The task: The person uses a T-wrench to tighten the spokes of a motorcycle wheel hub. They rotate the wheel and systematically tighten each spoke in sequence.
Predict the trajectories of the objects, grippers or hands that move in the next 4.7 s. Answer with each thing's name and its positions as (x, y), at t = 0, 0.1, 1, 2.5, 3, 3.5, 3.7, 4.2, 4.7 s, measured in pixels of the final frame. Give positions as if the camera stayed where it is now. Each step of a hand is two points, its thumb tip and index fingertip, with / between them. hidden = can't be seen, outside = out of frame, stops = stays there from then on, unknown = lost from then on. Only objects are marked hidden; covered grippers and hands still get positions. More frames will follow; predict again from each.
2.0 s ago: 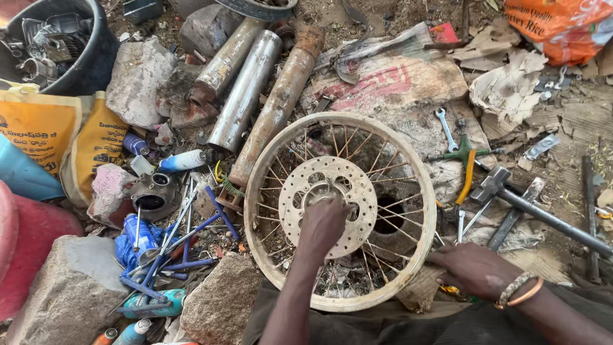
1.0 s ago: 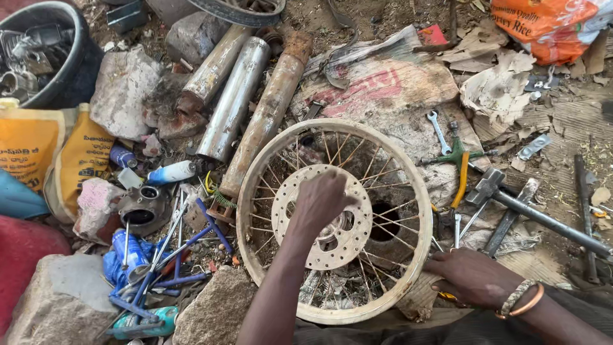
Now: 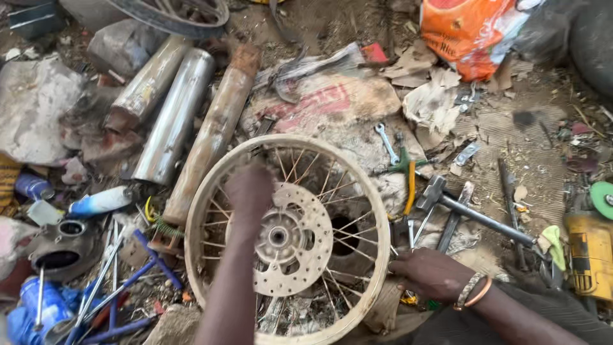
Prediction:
small dark Allen key: (273, 184) (259, 200) (251, 224) (255, 203) (297, 230) (350, 264) (353, 259) (360, 248) (346, 256)
left hand: (263, 173)/(261, 185) (248, 187)/(244, 195) (239, 212)/(237, 220) (257, 200)/(249, 187) (286, 215)/(285, 209) (337, 255)/(341, 248) (267, 221)/(272, 219) (281, 219)/(286, 217) (339, 258)/(339, 263)
right hand: (400, 285)/(386, 271) (399, 285)/(385, 268) (402, 295)/(382, 271) (400, 304)/(385, 281) (389, 287)/(381, 265) (391, 274)/(383, 268) (389, 267)/(384, 286) (376, 256)/(372, 251) (354, 269)/(351, 262)

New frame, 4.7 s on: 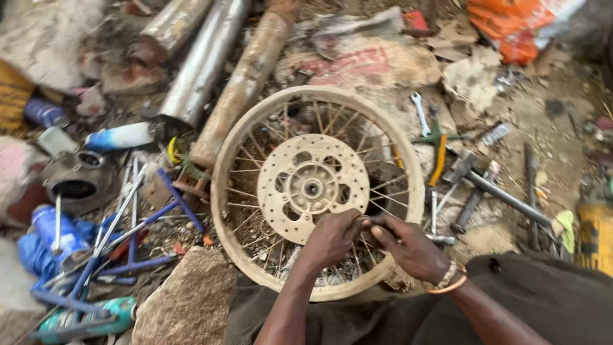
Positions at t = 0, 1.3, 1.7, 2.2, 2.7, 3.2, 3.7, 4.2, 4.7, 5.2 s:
small dark Allen key: (367, 220) (340, 222) (351, 219) (369, 214) (366, 204) (387, 237) (407, 220) (388, 219) (329, 209) (332, 205)
yellow-handled pliers: (437, 167) (433, 155) (470, 59) hidden hidden hidden hidden hidden hidden hidden
left hand: (362, 221)/(359, 227) (327, 205)/(332, 223) (344, 206)/(349, 215) (361, 210)/(367, 212) (357, 200)/(364, 203) (387, 231)/(385, 233) outside (264, 335)/(255, 337) (276, 194)/(274, 195) (284, 186)/(283, 190)
right hand: (375, 233)/(369, 227) (422, 176)/(435, 160) (475, 56)/(484, 65) unknown

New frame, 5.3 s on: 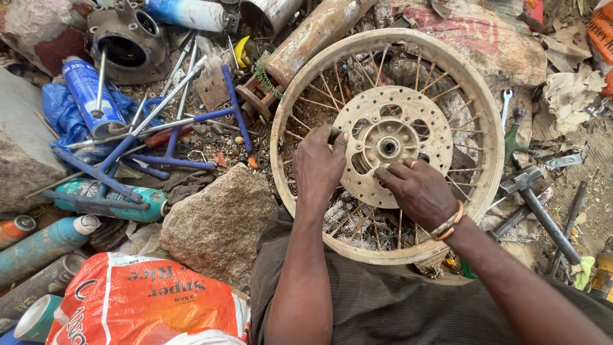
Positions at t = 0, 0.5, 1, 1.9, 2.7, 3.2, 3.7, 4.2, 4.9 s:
silver T-shaped socket wrench: (490, 222) (490, 222) (490, 222) (490, 222) (470, 221) (526, 217) (458, 219) (405, 204) (389, 200)
small dark Allen key: (377, 172) (379, 173) (378, 172) (368, 189) (374, 188) (376, 163) (380, 164) (371, 166) (363, 166)
left hand: (344, 136)/(338, 142) (347, 137)/(340, 141) (347, 137)/(342, 141) (355, 177)/(349, 186) (357, 173)/(360, 170) (363, 166)/(361, 165) (362, 169)/(362, 162) (367, 170)/(368, 163) (367, 170)/(369, 164)
right hand: (389, 180)/(380, 170) (378, 184)/(382, 175) (380, 183)/(385, 181) (437, 200)/(440, 195) (461, 238)/(465, 231) (526, 232)/(537, 226) (443, 248)/(449, 234) (394, 230)/(393, 218) (397, 230)/(386, 219)

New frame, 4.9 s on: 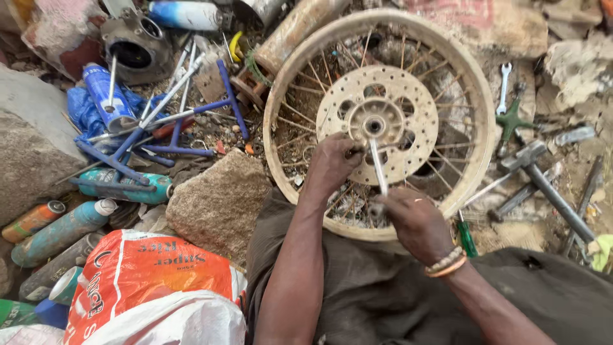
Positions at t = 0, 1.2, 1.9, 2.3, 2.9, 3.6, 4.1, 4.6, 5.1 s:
silver T-shaped socket wrench: (381, 179) (380, 175) (379, 170) (421, 164) (454, 145) (429, 169) (404, 145) (422, 152) (404, 145)
small dark Allen key: (358, 149) (363, 149) (363, 149) (374, 148) (390, 150) (386, 151) (384, 151) (393, 148) (385, 151)
left hand: (363, 153)/(365, 147) (360, 153)/(360, 148) (361, 151)/(362, 148) (361, 156)/(362, 146) (380, 159)/(376, 149) (406, 166)/(416, 145) (374, 161)/(373, 145) (376, 151)/(372, 149) (374, 153)/(369, 147)
right hand: (394, 210)/(381, 199) (386, 209)/(380, 195) (392, 206)/(381, 193) (435, 192)/(434, 174) (483, 136)/(474, 144) (443, 176)/(440, 154) (416, 158)/(412, 152) (416, 160)/(417, 156) (410, 161)/(410, 159)

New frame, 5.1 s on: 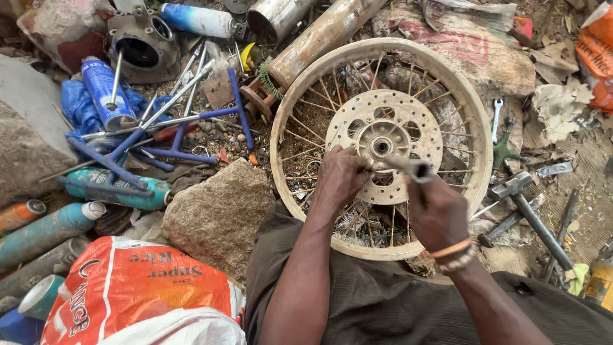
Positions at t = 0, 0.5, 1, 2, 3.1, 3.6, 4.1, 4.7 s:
spoked motorcycle wheel with brake disc: (382, 149) (382, 149) (377, 149) (378, 154) (378, 162) (384, 160) (389, 162) (388, 152)
silver T-shaped socket wrench: (410, 168) (468, 191) (466, 173) (427, 165) (383, 129) (388, 140) (377, 158) (320, 195)
small dark Allen key: (381, 171) (383, 170) (379, 173) (378, 179) (363, 183) (372, 180) (378, 181) (366, 187)
left hand: (373, 173)/(369, 167) (366, 173)/(365, 165) (407, 235)/(401, 239) (436, 250)/(457, 217) (433, 270)/(454, 227) (439, 261)/(455, 226) (455, 257)/(465, 231) (454, 258)/(445, 214)
right hand: (411, 184)/(410, 181) (457, 199)/(473, 161) (492, 179)/(500, 153) (443, 137)/(459, 130) (374, 97)/(379, 89) (380, 100)/(392, 93) (331, 88)/(359, 101) (274, 223)/(273, 214)

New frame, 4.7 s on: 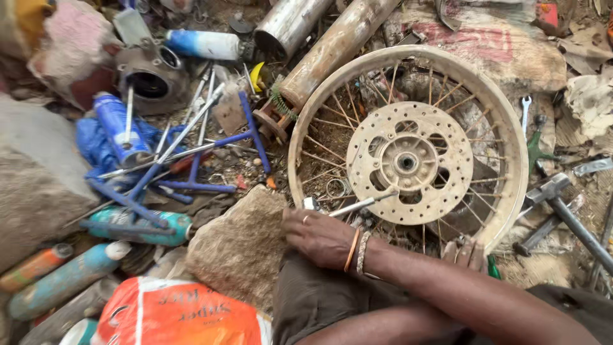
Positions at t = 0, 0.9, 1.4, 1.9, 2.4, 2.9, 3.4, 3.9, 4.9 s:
spoked motorcycle wheel with brake disc: (408, 160) (407, 164) (407, 164) (407, 164) (407, 164) (407, 164) (407, 164) (398, 160) (429, 174)
silver T-shaped socket wrench: (341, 211) (366, 212) (390, 232) (447, 171) (319, 136) (327, 190) (343, 210) (364, 220) (442, 202)
small dark Allen key: (386, 196) (369, 177) (369, 182) (393, 182) (377, 178) (362, 175) (356, 164) (344, 172) (379, 186)
left hand: (489, 270)/(476, 223) (356, 175)/(349, 181) (399, 230)/(395, 240) (343, 166)/(348, 178) (289, 172)/(289, 170) (307, 172)/(304, 168) (346, 233)/(323, 210) (372, 256)/(373, 222) (481, 218)/(486, 201)
right hand: (296, 243)/(294, 234) (364, 266)/(345, 242) (407, 256)/(408, 246) (468, 143)/(467, 160) (294, 178)/(298, 174) (337, 248)/(324, 243) (454, 243)/(440, 229) (451, 240)/(449, 214) (472, 256)/(468, 242)

